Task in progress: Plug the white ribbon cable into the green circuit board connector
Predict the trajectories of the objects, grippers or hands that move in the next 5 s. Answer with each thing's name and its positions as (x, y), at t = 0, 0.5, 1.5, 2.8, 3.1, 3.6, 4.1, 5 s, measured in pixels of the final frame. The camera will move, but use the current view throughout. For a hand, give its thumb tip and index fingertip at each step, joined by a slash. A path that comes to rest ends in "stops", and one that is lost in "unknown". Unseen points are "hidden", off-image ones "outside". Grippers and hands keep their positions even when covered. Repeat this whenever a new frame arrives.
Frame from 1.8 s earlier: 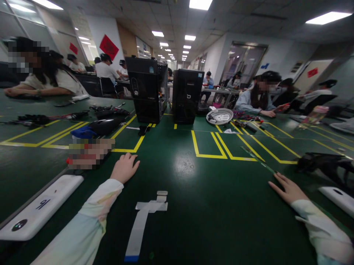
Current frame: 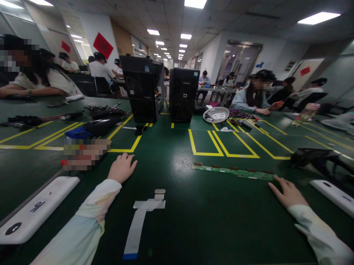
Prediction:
long green circuit board: (233, 172) (180, 168) (163, 169) stops
white ribbon cable with blue tip: (141, 215) (141, 215) (141, 215) (169, 197) (167, 195) stops
left hand: (136, 160)/(134, 155) (137, 158)/(134, 157) (138, 158)/(134, 154) (184, 196)/(185, 185) (186, 200)/(184, 182) (187, 201)/(184, 181) (184, 198)/(185, 180) (149, 160)/(151, 155)
right hand: (270, 183)/(274, 178) (223, 181)/(218, 170) (185, 185)/(183, 172) (188, 183)/(185, 172) (189, 184)/(184, 172) stops

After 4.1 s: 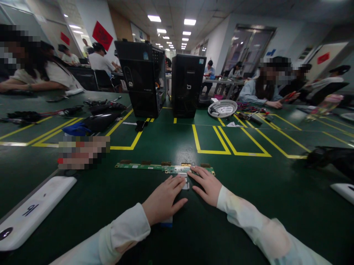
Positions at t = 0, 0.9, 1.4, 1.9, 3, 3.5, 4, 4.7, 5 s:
long green circuit board: (165, 168) (165, 168) (165, 168) (167, 170) (270, 195) (293, 197) (300, 194) (292, 175) (292, 175)
white ribbon cable with blue tip: (169, 195) (168, 194) (168, 194) (175, 197) (265, 216) (273, 203) (273, 188) (271, 176) (269, 177)
left hand: (187, 201)/(188, 181) (149, 159)/(151, 153) (128, 153)/(127, 154) (128, 153)/(128, 155) (130, 156)/(130, 153) stops
right hand: (193, 186)/(187, 173) (194, 186)/(189, 173) (191, 187)/(183, 178) (190, 200)/(184, 183) (291, 239)/(280, 217) (289, 239)/(281, 225) (280, 206)/(288, 202) (281, 183)/(286, 187) (277, 184)/(280, 183)

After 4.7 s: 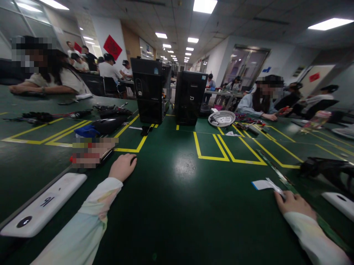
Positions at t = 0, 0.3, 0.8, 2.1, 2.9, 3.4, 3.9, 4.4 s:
long green circuit board: (287, 183) (287, 183) (287, 183) (287, 183) (277, 178) (271, 190) (266, 190) (222, 173)
white ribbon cable with blue tip: (267, 184) (266, 184) (219, 189) (150, 214) stops
right hand: (276, 190)/(281, 195) (272, 192)/(276, 191) (233, 198)/(227, 186) (195, 179)/(196, 164) (268, 177)/(276, 178) (272, 195)/(270, 187) (291, 199)/(306, 198) (254, 186)/(254, 180)

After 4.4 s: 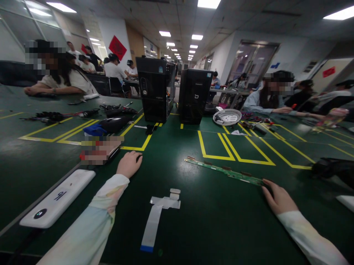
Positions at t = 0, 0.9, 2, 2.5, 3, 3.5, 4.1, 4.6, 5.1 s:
long green circuit board: (228, 172) (192, 170) (170, 172) stops
white ribbon cable with blue tip: (156, 211) (156, 211) (156, 211) (156, 211) (173, 204) (178, 199) (176, 199) (176, 199) (175, 203)
left hand: (142, 156)/(142, 155) (142, 155)/(141, 155) (143, 155)/(142, 155) (165, 192)/(174, 187) (190, 214)/(193, 197) (194, 203)/(196, 188) (192, 201)/(193, 188) (195, 205)/(195, 187) (191, 209)/(190, 191)
right hand: (262, 187)/(262, 180) (202, 181)/(199, 173) (201, 186)/(195, 176) (198, 188)/(193, 178) stops

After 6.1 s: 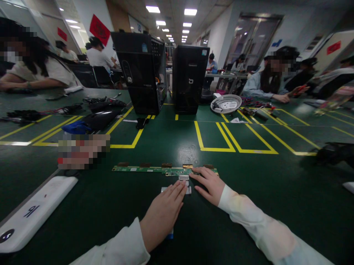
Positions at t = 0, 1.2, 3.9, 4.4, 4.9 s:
long green circuit board: (165, 171) (165, 171) hidden (318, 178) (318, 178)
white ribbon cable with blue tip: (169, 200) (171, 198) hidden (295, 185) (282, 187)
left hand: (180, 202)/(188, 187) (186, 202)/(191, 185) (126, 153)/(124, 154) stops

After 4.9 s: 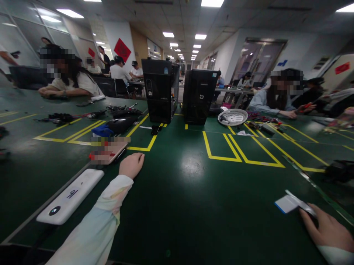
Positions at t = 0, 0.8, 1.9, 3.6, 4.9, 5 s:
long green circuit board: (308, 180) (308, 180) (316, 186) (279, 199) (179, 174) (178, 173)
white ribbon cable with blue tip: (290, 201) (168, 207) (159, 216) stops
right hand: (299, 211)/(302, 199) (184, 211)/(178, 200) (315, 191)/(329, 193) (301, 207)/(312, 203) (191, 188)/(198, 171) (195, 186)/(200, 169)

